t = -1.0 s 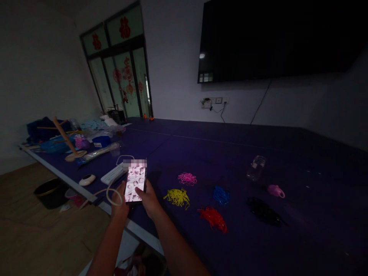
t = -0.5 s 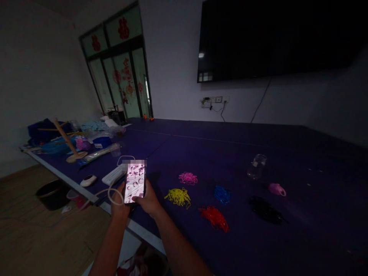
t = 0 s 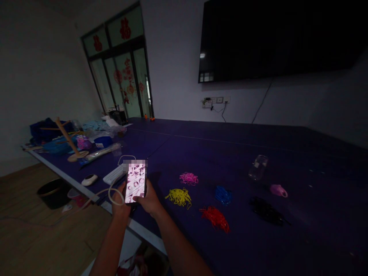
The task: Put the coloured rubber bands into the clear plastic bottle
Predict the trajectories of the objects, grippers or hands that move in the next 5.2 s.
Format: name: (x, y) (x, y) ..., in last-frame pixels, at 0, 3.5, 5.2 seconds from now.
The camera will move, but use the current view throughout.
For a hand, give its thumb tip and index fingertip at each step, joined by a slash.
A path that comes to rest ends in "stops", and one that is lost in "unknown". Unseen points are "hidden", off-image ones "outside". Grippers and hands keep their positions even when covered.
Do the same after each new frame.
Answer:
right hand: (132, 200)/(140, 177) (134, 191)/(137, 175) (134, 195)/(144, 172)

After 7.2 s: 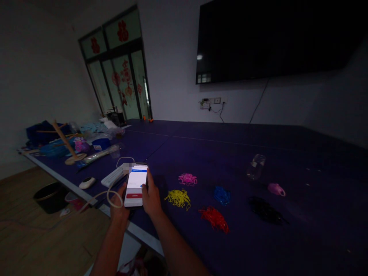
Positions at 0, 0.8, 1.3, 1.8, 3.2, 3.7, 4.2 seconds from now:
right hand: (143, 187)/(146, 170) (135, 188)/(132, 177) (137, 190)/(139, 177) (132, 200)/(137, 181) (134, 189)/(138, 183) (129, 204)/(138, 182) (131, 196)/(138, 182)

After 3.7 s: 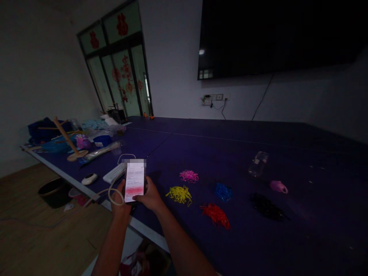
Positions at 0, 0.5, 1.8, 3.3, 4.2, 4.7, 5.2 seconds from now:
smartphone: (135, 181) (135, 181) (135, 181) hidden (116, 171) (122, 167) (122, 167)
yellow rubber bands: (180, 195) (180, 195) (180, 195) (180, 195) (180, 195) (180, 195) (187, 192)
black rubber bands: (268, 207) (268, 207) (268, 207) (268, 207) (268, 207) (268, 207) (259, 201)
right hand: (131, 200)/(139, 179) (133, 192)/(139, 179) (143, 180)/(140, 179) (146, 178)/(144, 174) (144, 178)/(136, 184) (266, 201)/(253, 193) (256, 195)/(256, 187)

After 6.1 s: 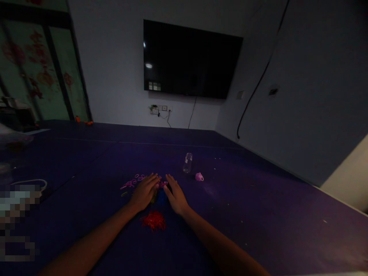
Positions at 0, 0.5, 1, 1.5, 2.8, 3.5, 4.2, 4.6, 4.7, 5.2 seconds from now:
yellow rubber bands: (154, 196) (148, 194) (150, 193) hidden (155, 189) (154, 190) (152, 191) (154, 185) (157, 185) (157, 188)
red rubber bands: (154, 221) (155, 209) (156, 201) (161, 202) (162, 204) (157, 204) (158, 198) (158, 194) (159, 194) (163, 194)
blue rubber bands: (162, 196) (162, 194) hidden hidden (164, 192) hidden hidden hidden (163, 183) (164, 183)
black rubber bands: (166, 192) (172, 197) hidden hidden (169, 190) hidden hidden hidden hidden hidden
left hand: (157, 185)/(161, 178) (141, 178)/(143, 176) (143, 174)/(151, 171) (155, 179)/(154, 174) (151, 174)/(153, 172) (143, 173)/(154, 171) (142, 170)/(154, 173) (148, 171)/(154, 170) (151, 171)/(157, 169) (153, 173)/(156, 169)
right hand: (164, 188)/(164, 177) (142, 229)/(133, 219) (158, 196)/(152, 187) (162, 186)/(165, 179) (170, 176)/(165, 174) (153, 188)/(151, 184) (144, 203)/(145, 185) (161, 180)/(162, 173) (164, 178)/(165, 172) (159, 206)/(159, 178)

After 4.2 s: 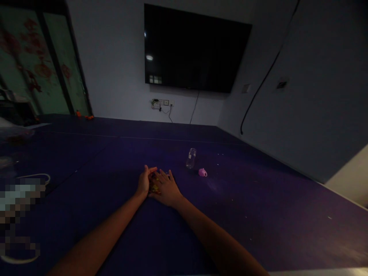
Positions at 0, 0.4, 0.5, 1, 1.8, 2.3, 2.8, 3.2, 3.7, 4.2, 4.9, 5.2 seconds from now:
yellow rubber bands: (155, 186) (158, 180) (160, 180) (160, 183) stops
pink rubber bands: (158, 176) (163, 175) (163, 174) stops
red rubber bands: (161, 193) (161, 189) (163, 189) (167, 190) (165, 189) (167, 189) (167, 189) (164, 188) (167, 185) (169, 186) (168, 187) (166, 188)
left hand: (145, 166)/(157, 168) (151, 166)/(157, 165) (154, 166)/(159, 164) (156, 168)/(159, 165) (159, 176)/(163, 174) (157, 173)/(161, 171) (159, 174)/(162, 172) (159, 177)/(162, 172) (160, 173)/(164, 171) (158, 172)/(162, 171) (159, 170)/(164, 167) (157, 167)/(163, 166)
right hand: (147, 197)/(148, 180) (164, 176)/(165, 168) (168, 173)/(168, 168) (163, 201)/(162, 173) (166, 180)/(162, 177) (171, 174)/(166, 169) (172, 175)/(166, 169) (165, 185)/(162, 175) (167, 175)/(163, 171) (174, 171)/(170, 167) (167, 174)/(163, 169) (164, 175)/(160, 171)

